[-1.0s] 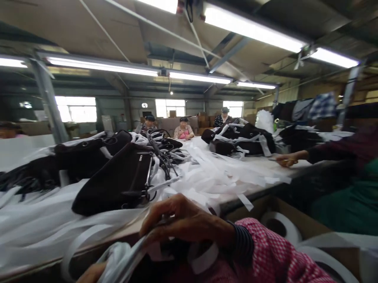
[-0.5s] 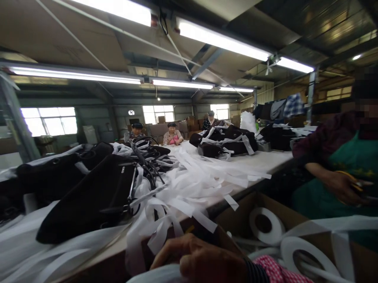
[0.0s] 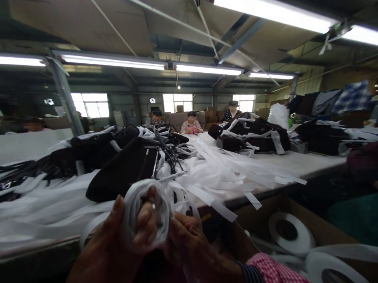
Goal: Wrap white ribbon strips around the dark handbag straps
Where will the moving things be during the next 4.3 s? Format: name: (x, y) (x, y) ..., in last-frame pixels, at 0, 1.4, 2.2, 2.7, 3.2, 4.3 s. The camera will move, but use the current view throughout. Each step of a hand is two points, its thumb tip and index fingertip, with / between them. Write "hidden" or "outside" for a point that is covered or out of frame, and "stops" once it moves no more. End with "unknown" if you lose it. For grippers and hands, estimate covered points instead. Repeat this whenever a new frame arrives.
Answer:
coiled strap wrapped in white ribbon: (146, 215) (133, 203) (139, 204) (159, 189) (178, 174) (214, 180)
left hand: (125, 196)/(150, 194) (135, 214)/(147, 206) (136, 215)/(143, 214) unknown
right hand: (171, 220)/(163, 238) (146, 212)/(139, 202) (147, 214)/(146, 208) (205, 202)/(202, 202) (220, 175)/(219, 177) (223, 191)/(218, 185)

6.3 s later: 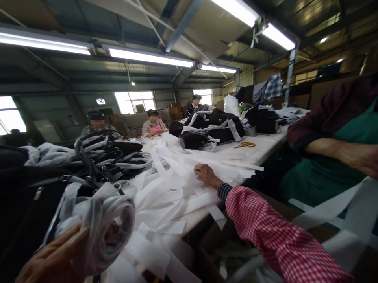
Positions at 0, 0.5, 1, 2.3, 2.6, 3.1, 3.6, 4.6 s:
white serrated plastic tie: hidden (203, 160) (194, 149) outside hidden outside outside outside
right hand: (195, 173)/(194, 173) (198, 158)/(204, 161) (187, 154)/(188, 154) outside unknown

